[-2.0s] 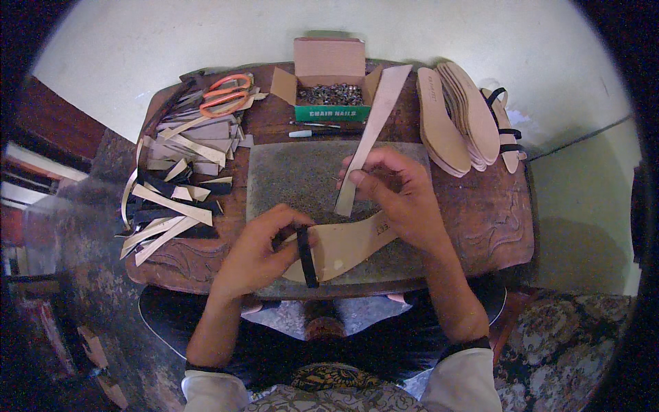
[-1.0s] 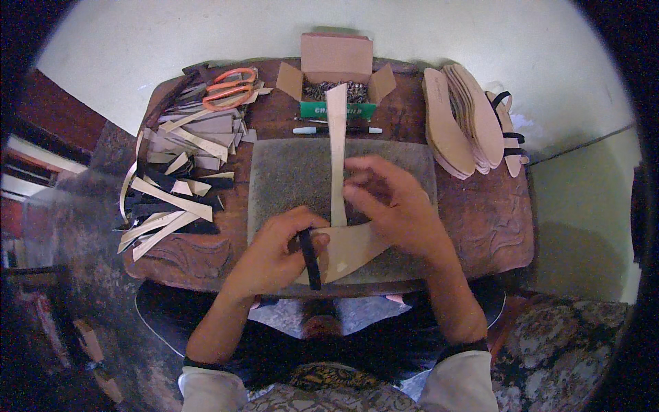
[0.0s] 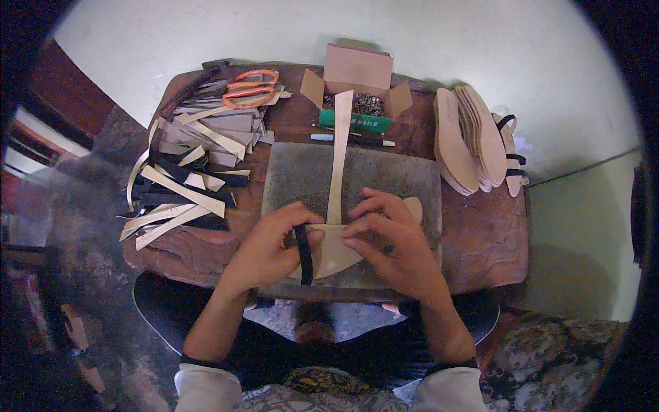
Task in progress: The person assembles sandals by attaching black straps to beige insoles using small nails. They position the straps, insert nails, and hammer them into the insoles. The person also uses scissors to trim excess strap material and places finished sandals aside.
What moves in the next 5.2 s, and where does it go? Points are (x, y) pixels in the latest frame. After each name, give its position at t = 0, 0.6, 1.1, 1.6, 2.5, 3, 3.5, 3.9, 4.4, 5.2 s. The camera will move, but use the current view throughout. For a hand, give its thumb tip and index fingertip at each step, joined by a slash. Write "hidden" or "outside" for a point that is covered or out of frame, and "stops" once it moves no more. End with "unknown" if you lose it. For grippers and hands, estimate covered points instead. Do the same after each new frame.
beige insole with black toe strap: (348, 245) (346, 244) (346, 249) (348, 249) (347, 255) (350, 252) (351, 255) stops
black strap with beige underside: (340, 158) (335, 158) (339, 164) (342, 161) (345, 172) (348, 165) (346, 169) (351, 176) stops
left hand: (321, 239)/(320, 227) (319, 239)/(319, 225) (321, 241)/(320, 223) (324, 240)/(321, 213) (325, 253)/(324, 221) (327, 254)/(324, 227) (326, 255)/(323, 241) (329, 258)/(328, 241) (331, 254)/(331, 238) (332, 257)/(333, 238)
right hand: (354, 245)/(353, 235) (345, 233)/(345, 219) (342, 226)/(343, 222) (344, 227)/(346, 224) (344, 234)/(344, 228) (348, 229)/(349, 223) (349, 237)/(347, 227) (347, 232)/(350, 225) (352, 245)/(352, 235) (350, 235)/(351, 227)

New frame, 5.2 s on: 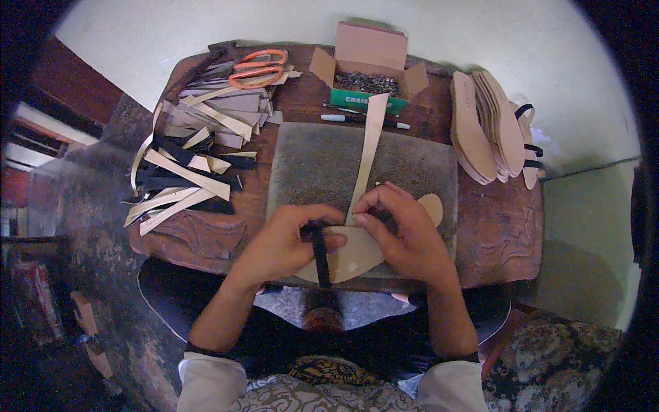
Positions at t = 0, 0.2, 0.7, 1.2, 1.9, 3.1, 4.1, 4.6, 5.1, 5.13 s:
black strap with beige underside: (368, 159) (352, 159) (361, 157) (358, 157) (362, 157) (386, 180) (395, 236) (394, 237) (386, 186) (386, 188)
right hand: (361, 222)/(361, 213) (359, 221)/(361, 215) (363, 230)/(363, 219) (363, 239)/(363, 232) (358, 242)/(362, 200) (358, 239)/(364, 218) (358, 240)/(363, 226) (355, 232)/(368, 224) (357, 238)/(361, 219) (357, 238)/(361, 218)

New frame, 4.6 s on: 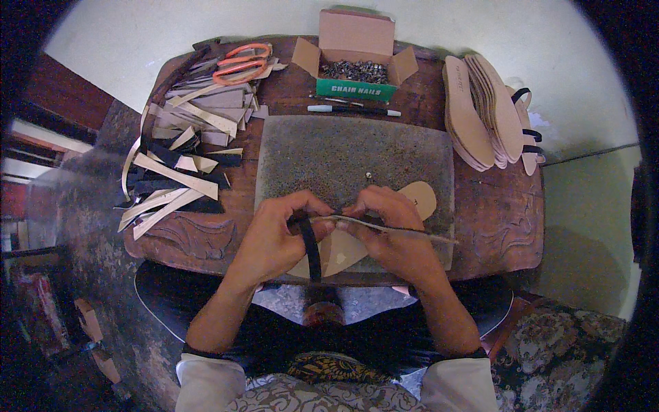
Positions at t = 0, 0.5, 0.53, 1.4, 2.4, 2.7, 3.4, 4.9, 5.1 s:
beige insole with black toe strap: (353, 239) (357, 239) (357, 239) (353, 235) (355, 241) (355, 235) (352, 220) (326, 155) (328, 153)
black strap with beige underside: (389, 229) (379, 176) (379, 178) (371, 166) (351, 160) (357, 173) (365, 221) (326, 188) (329, 188)
left hand: (331, 231)/(324, 219) (331, 231)/(327, 217) (331, 231)/(328, 217) (331, 228)/(328, 215) (335, 230)/(327, 219) (331, 227)/(329, 216) (327, 219)/(329, 200) (294, 185)/(291, 158) (296, 188)/(290, 160)
right hand: (348, 225)/(362, 217) (350, 232)/(354, 211) (350, 232)/(354, 211) (345, 226)/(356, 214) (348, 216)/(353, 198) (352, 208)/(346, 189) (386, 269)/(340, 195) (371, 214)/(371, 192) (371, 208)/(375, 184)

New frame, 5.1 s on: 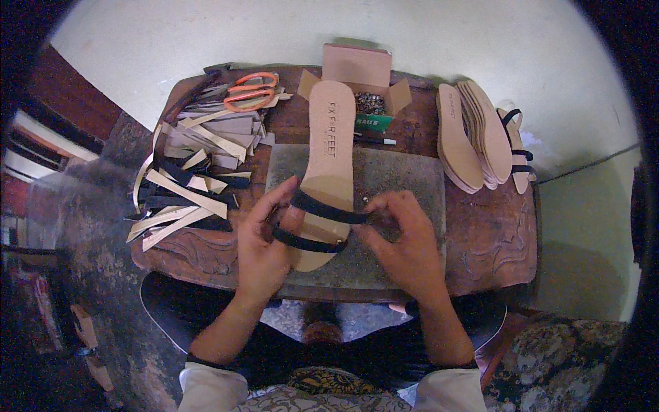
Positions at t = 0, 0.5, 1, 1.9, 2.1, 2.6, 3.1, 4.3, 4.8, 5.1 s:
beige insole with black toe strap: (328, 179) (311, 174) (321, 173) (295, 227) (296, 227) (295, 226) (294, 228) (293, 229) (293, 229) (286, 229)
black strap with beige underside: (329, 211) (328, 216) (364, 221) (349, 230) (350, 231) (354, 232) (348, 234) (347, 229) (346, 229) (340, 231)
left hand: (300, 211)/(295, 185) (296, 222)/(287, 193) (343, 260)/(327, 202) (324, 230)/(323, 218) (326, 226)/(325, 210) (325, 222)/(323, 195) (324, 224)/(322, 198) (329, 232)/(319, 189) (327, 230)/(322, 217) (315, 229)/(309, 215)
right hand: (368, 230)/(371, 208) (360, 216)/(358, 192) (381, 202)/(383, 176) (360, 212)/(353, 193) (362, 214)/(355, 194) (368, 210)/(358, 192) (365, 216)/(353, 194) (359, 209)/(349, 192) (358, 208)/(349, 194) (363, 205)/(357, 187)

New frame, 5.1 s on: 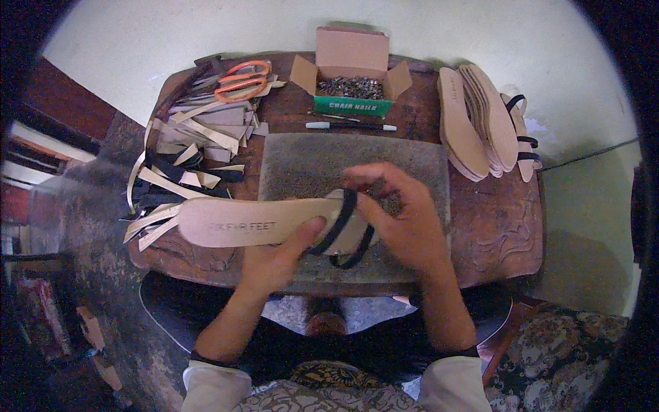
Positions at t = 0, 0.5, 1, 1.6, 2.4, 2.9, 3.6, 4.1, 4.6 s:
beige insole with black toe strap: (282, 222) (237, 201) (280, 180) (294, 153) (296, 160) (295, 209) (289, 219) stops
black strap with beige underside: (340, 224) (265, 203) (322, 192) (337, 165) (337, 173) (340, 218) (336, 228) (356, 230) (347, 225)
small metal nail: hidden (366, 190) (380, 150) hidden hidden hidden hidden hidden hidden
small metal nail: hidden hidden hidden hidden (362, 78) (402, 171) (373, 202) hidden hidden
left hand: (313, 221)/(306, 207) (247, 205)/(250, 190) (304, 187)/(304, 176) (323, 158)/(322, 144) (323, 166)/(324, 150) (322, 213)/(321, 202) (317, 222)/(318, 210) (330, 229)/(331, 214) (325, 223)/(326, 211)
right hand: (362, 195)/(356, 176) (379, 191)/(376, 177) (385, 154)/(386, 145) (362, 91)/(361, 90) (366, 77)/(367, 74) (414, 164)/(404, 161) (381, 205)/(377, 192) (362, 229)/(364, 217) (354, 226)/(354, 213)

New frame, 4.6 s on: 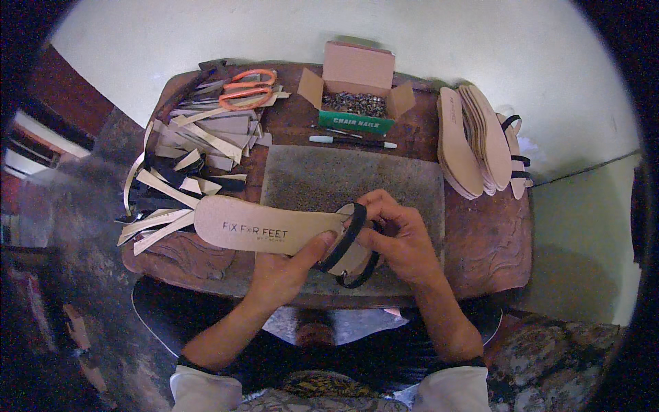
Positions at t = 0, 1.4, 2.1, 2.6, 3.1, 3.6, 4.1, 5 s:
right hand: (354, 240)/(354, 228) (346, 230)/(351, 218) (347, 228)/(347, 218) (342, 235)/(347, 225) (344, 231)/(343, 219) (343, 229)/(342, 220) (340, 230)/(347, 225) (343, 228)/(346, 216)

